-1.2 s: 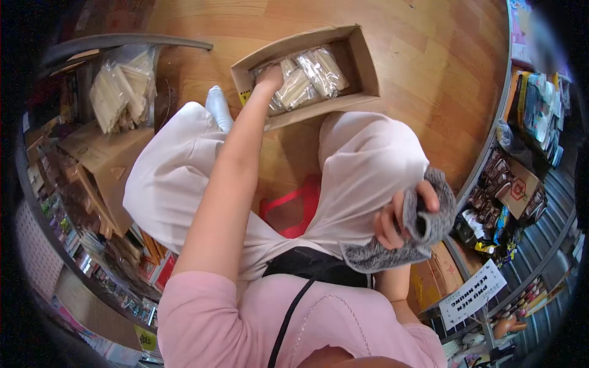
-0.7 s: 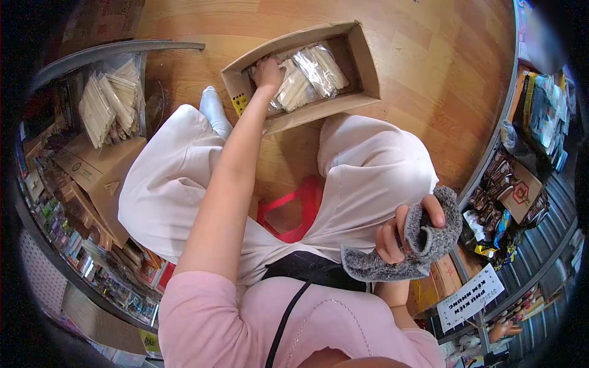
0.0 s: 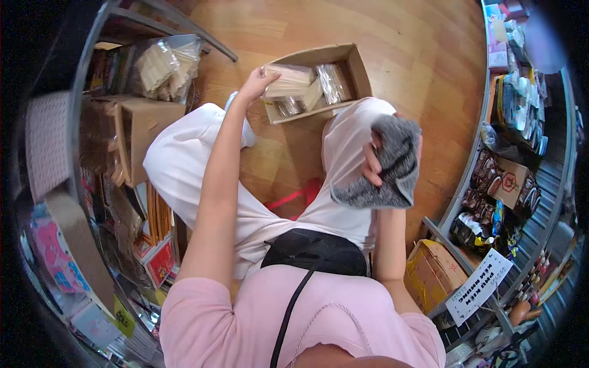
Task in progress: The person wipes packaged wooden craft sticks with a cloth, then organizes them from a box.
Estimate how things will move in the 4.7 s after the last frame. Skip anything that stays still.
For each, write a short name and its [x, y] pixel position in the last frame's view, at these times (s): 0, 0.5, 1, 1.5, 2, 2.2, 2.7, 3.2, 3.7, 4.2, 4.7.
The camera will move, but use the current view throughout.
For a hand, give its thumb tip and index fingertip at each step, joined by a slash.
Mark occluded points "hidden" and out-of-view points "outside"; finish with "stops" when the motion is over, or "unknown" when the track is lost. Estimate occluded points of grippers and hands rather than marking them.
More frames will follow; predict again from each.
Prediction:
gray cleaning cloth: [391, 166] [384, 208] [261, 165] [267, 180] [281, 150] [263, 173] [265, 173] [278, 175] [280, 162] [329, 138] [348, 137]
clear packet of wooden craft sticks: [287, 80] [252, 160] [283, 153] [287, 154] [275, 156] [285, 146] [289, 148] [297, 155] [298, 147] [302, 154] [304, 156]
left hand: [279, 72]/[275, 72] [196, 164]/[227, 131] [237, 165]/[265, 144] [241, 169]/[273, 145] [243, 165]/[273, 147] [247, 164]/[273, 141] [247, 164]/[273, 140] [242, 164]/[280, 140] [247, 164]/[281, 143] [253, 163]/[289, 142] [252, 166]/[281, 145]
right hand: [422, 136]/[397, 113] [408, 212]/[382, 173] [261, 165]/[250, 145] [269, 185]/[256, 161] [283, 157]/[273, 131] [264, 164]/[244, 143] [268, 171]/[248, 149] [280, 183]/[266, 163] [291, 168]/[275, 154] [331, 141]/[319, 124] [345, 145]/[338, 127]

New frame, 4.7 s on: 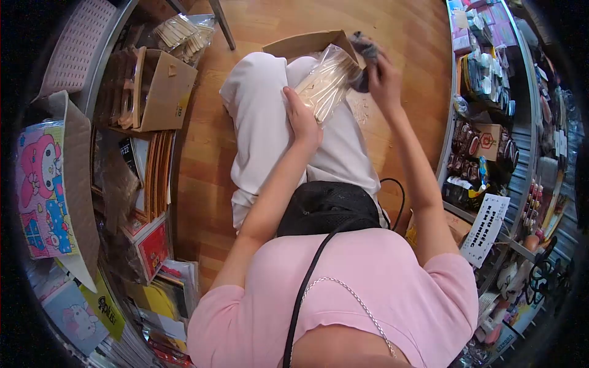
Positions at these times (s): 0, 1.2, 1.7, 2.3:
gray cleaning cloth: [364, 61] [329, 94] [386, 78] [368, 136]
clear packet of wooden craft sticks: [327, 84] [331, 73] [330, 64] [361, 81]
left hand: [285, 88]/[303, 83] [288, 89]/[303, 80] [283, 80]/[305, 58] [322, 125]/[338, 111]
right hand: [362, 68]/[357, 54] [329, 100]/[320, 93] [390, 64]/[382, 68] [400, 80]/[380, 76]

